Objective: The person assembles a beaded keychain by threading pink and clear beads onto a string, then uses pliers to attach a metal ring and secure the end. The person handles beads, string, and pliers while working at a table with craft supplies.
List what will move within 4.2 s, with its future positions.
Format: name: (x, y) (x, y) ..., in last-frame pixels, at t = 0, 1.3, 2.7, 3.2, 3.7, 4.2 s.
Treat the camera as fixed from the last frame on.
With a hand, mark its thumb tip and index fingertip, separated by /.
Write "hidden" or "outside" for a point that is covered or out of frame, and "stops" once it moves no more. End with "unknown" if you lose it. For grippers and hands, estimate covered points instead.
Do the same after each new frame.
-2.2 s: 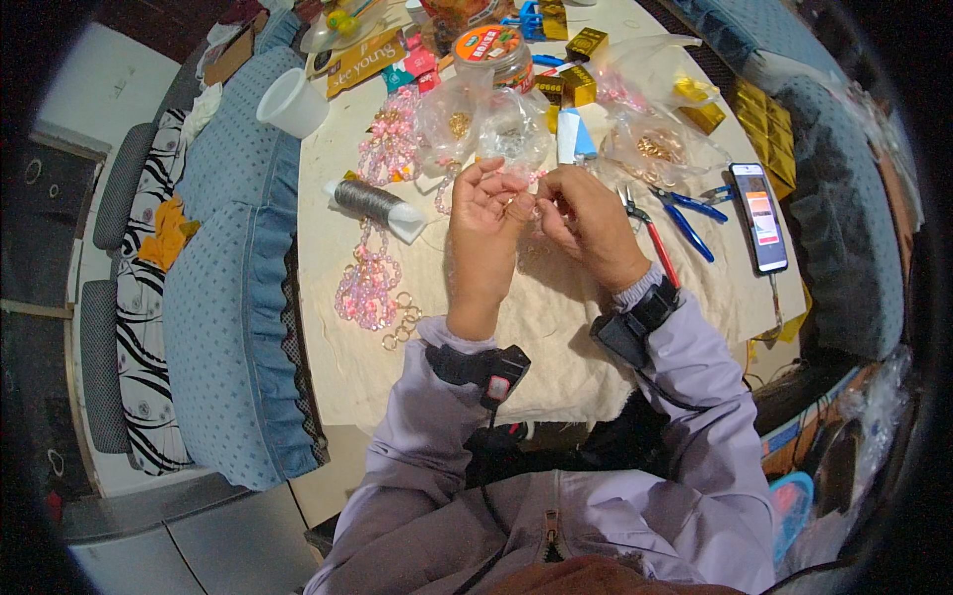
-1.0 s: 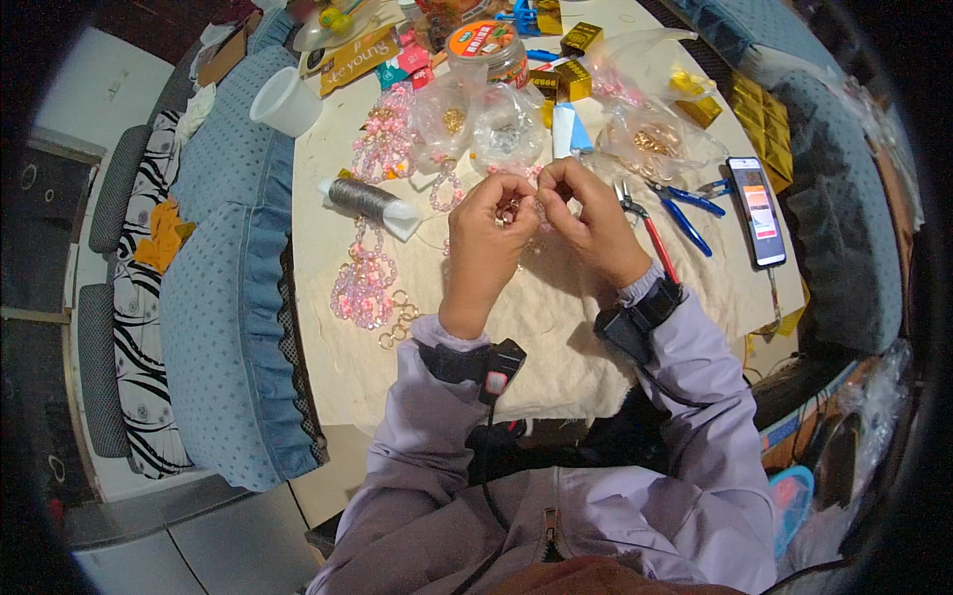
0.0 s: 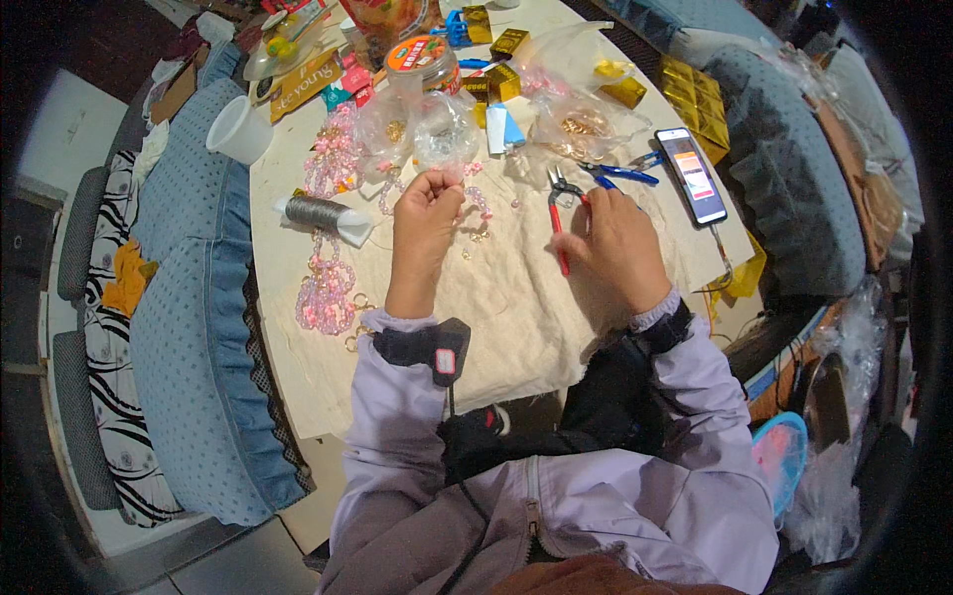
red-handled pliers: (566, 205) (491, 208) stops
left hand: (460, 188)/(459, 182) (453, 203)/(455, 196) (453, 205)/(454, 195) (452, 200)/(454, 196) (449, 198)/(451, 189) (440, 192)/(449, 186)
right hand: (564, 236)/(597, 208) (515, 226)/(512, 185) stops

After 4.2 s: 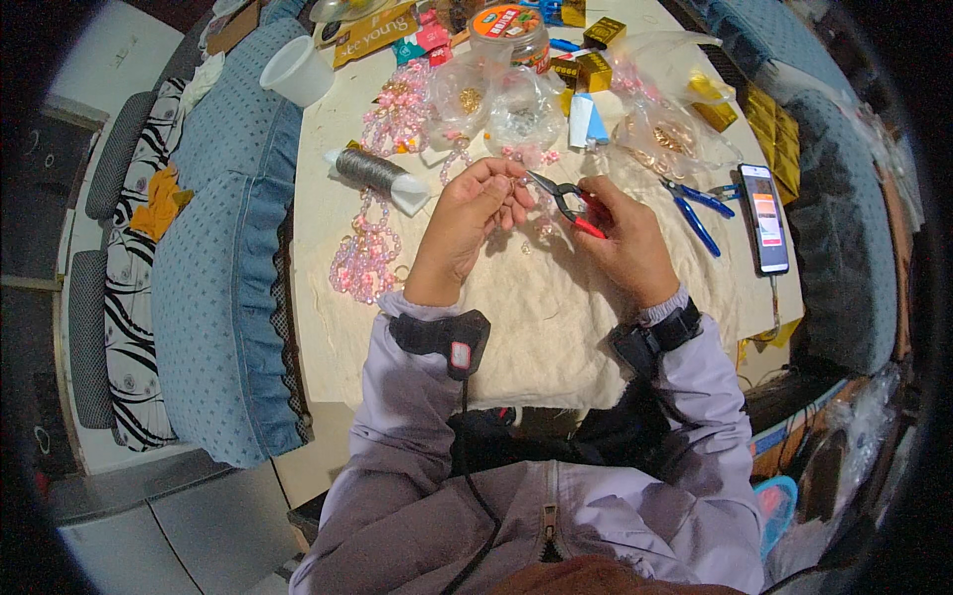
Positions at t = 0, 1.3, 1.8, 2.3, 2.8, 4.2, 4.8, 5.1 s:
red-handled pliers: (569, 202) (574, 234) (584, 225) stops
pink and clear beaded loop: (543, 220) (550, 238) (552, 236) (548, 231) stops
left hand: (512, 177)/(522, 171) (524, 237)/(517, 232) (526, 233)/(530, 224) (512, 205)/(520, 225) (512, 216)/(527, 220) (509, 206)/(516, 218) (512, 204)/(522, 212) (512, 205)/(529, 203)
right hand: (578, 229)/(585, 190) (591, 251)/(592, 212) (603, 244)/(598, 203) (606, 240)/(600, 199) stops

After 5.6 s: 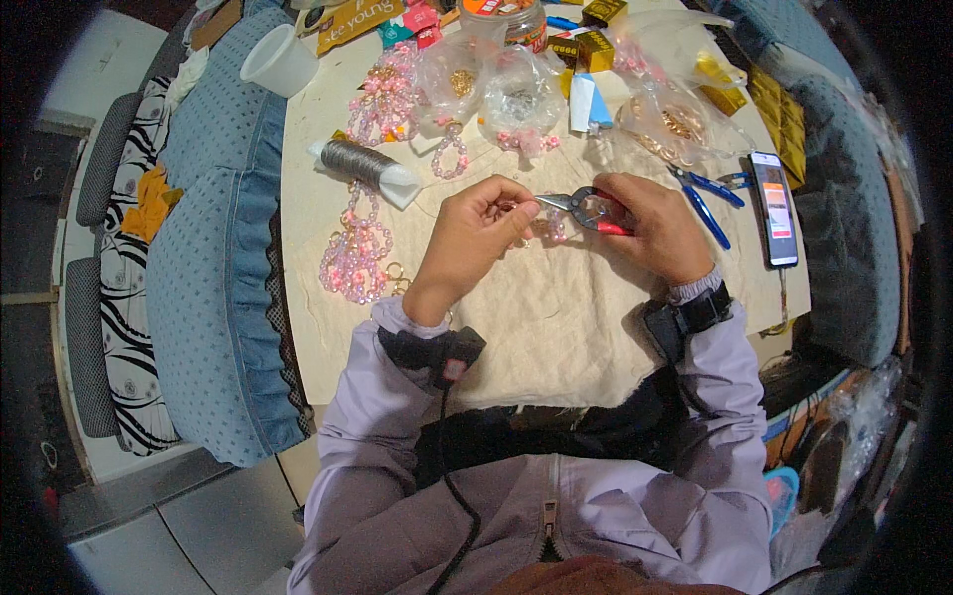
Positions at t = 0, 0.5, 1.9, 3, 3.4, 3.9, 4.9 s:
red-handled pliers: (585, 208) (582, 217) (582, 221) (562, 148) (560, 159) (555, 161) (572, 151)
pink and clear beaded loop: (551, 223) (550, 227) (543, 231) (530, 201) (540, 202) (543, 202) (497, 210)
left hand: (532, 209)/(533, 203) (526, 218)/(525, 207) (515, 218)/(517, 212) (517, 164)/(524, 154) (521, 174)/(527, 164) (518, 171)/(522, 164) (482, 159)/(477, 149)
right hand: (600, 231)/(602, 188) (598, 233)/(601, 197) (597, 239)/(598, 200) (551, 192)/(542, 163) (540, 190)/(540, 162) (538, 199)/(539, 155) (561, 174)/(544, 167)

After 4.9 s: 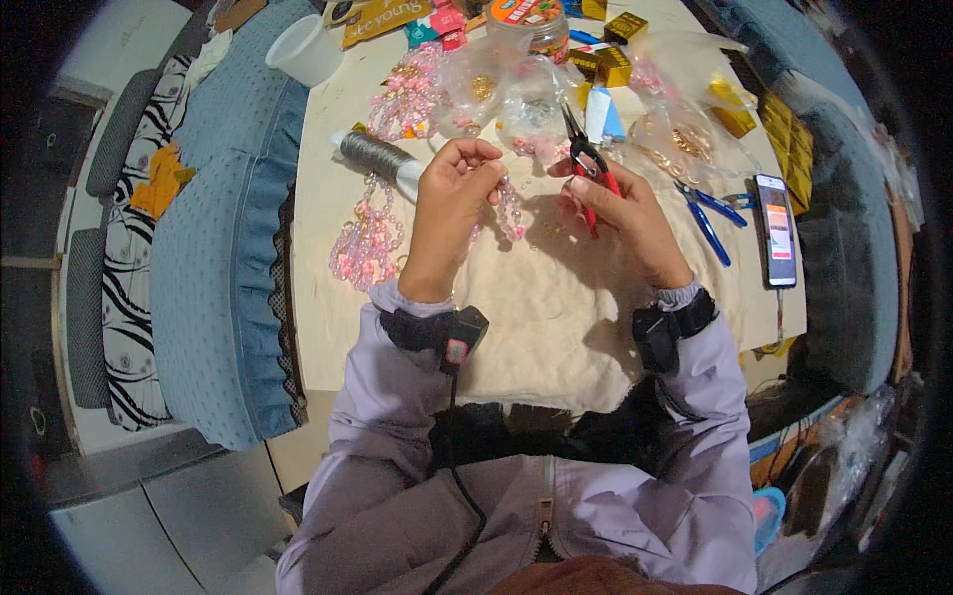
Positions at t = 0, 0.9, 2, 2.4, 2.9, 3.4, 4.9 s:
red-handled pliers: (585, 161) (561, 176) (554, 225) (550, 224) (546, 213) (538, 221) (586, 234)
pink and clear beaded loop: (509, 211) (524, 211) (515, 218) (517, 219) (514, 201) (518, 214) (547, 216)
left hand: (498, 162)/(494, 152) (510, 167)/(513, 159) (502, 167)/(504, 157) (509, 177)/(514, 168) (488, 157)/(494, 151) (498, 152)/(503, 152) (538, 191)/(547, 196)
right hand: (573, 181)/(557, 173) (545, 207)/(539, 196) (560, 249)/(545, 254) (558, 248)/(541, 258) (549, 241)/(541, 248) (530, 245)/(533, 252) (583, 263)/(605, 241)

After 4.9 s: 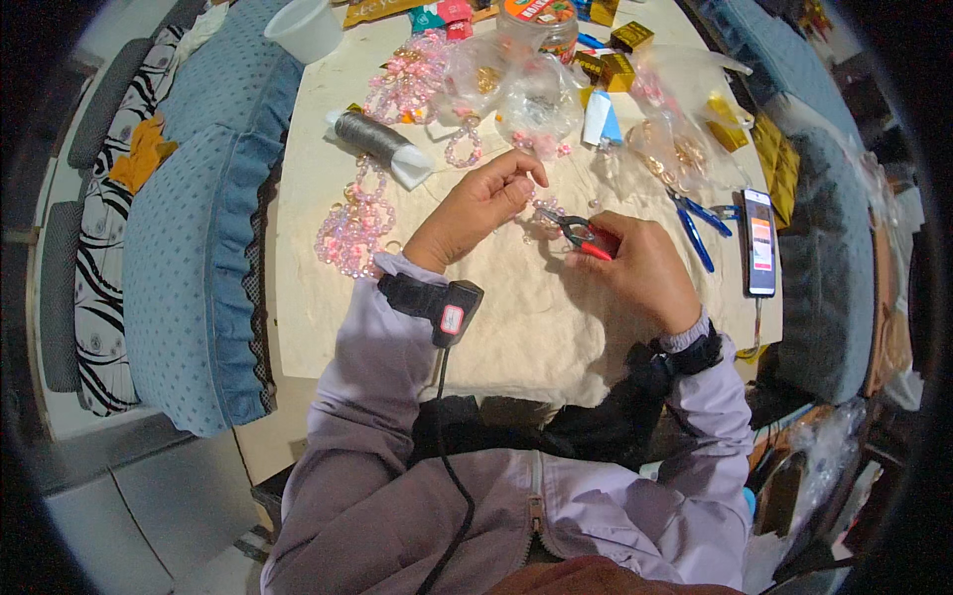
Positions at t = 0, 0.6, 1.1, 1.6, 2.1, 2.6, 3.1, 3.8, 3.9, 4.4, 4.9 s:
red-handled pliers: (578, 232) (590, 239) (600, 253) (602, 258) (602, 265) (607, 265) (620, 242) (565, 187) (564, 184) (598, 156) (599, 156)
pink and clear beaded loop: (542, 211) (550, 220) (557, 228) (560, 231) (566, 240) (571, 247) (552, 218) (546, 207) (544, 205) (562, 213) (552, 216)
left hand: (536, 186)/(544, 191) (538, 201)/(550, 201) (550, 239)/(556, 228) (552, 237)/(559, 223) (551, 228)/(554, 214) (553, 245)/(565, 239) (538, 188)/(532, 194) (537, 199)/(541, 203) (534, 200)/(538, 203) (523, 164)/(520, 141) (544, 186)/(547, 175)
right hand: (574, 259)/(595, 240) (588, 267)/(607, 243) (601, 288)/(618, 256) (609, 292)/(621, 260) (606, 298)/(618, 265) (611, 300)/(625, 271) (615, 269)/(624, 239) (545, 210)/(556, 169) (548, 208)/(556, 172) (559, 189)/(562, 168) (559, 187)/(565, 161)

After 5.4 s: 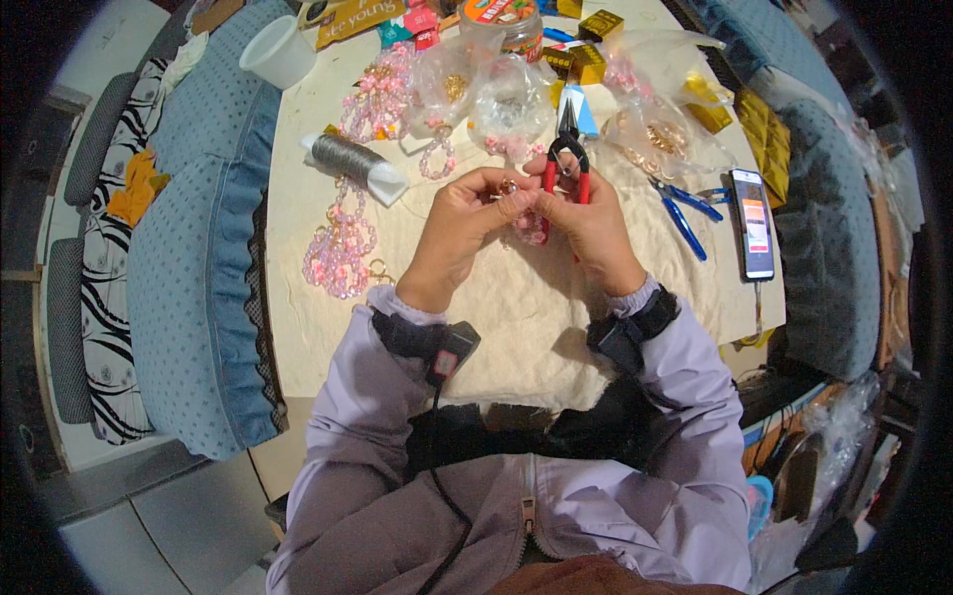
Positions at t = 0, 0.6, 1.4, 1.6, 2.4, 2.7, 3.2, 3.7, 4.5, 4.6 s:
red-handled pliers: (566, 155) (569, 161) (553, 167) (556, 163) (550, 170) (556, 166) (554, 167) (540, 167) (550, 164) (550, 164)
pink and clear beaded loop: (529, 219) (525, 218) (517, 227) (509, 227) (498, 215) (508, 212) (522, 218) stops
gold keychain clasp: (508, 187) (515, 178) (516, 181) (506, 176) (497, 164) (509, 171) (524, 176) stops
left hand: (523, 195)/(530, 182) (498, 174)/(495, 152) (510, 183)/(517, 189) (501, 179)/(509, 181) (491, 171)/(501, 172) (493, 176)/(500, 175) (507, 182)/(515, 175) stops
right hand: (535, 192)/(533, 168) (534, 192)/(533, 168) (525, 197)/(530, 175) (529, 196)/(527, 178) (521, 204)/(528, 172) (525, 200)/(530, 171) (520, 202)/(529, 167) (517, 207)/(521, 172) (524, 196)/(526, 165) (523, 198)/(526, 169)

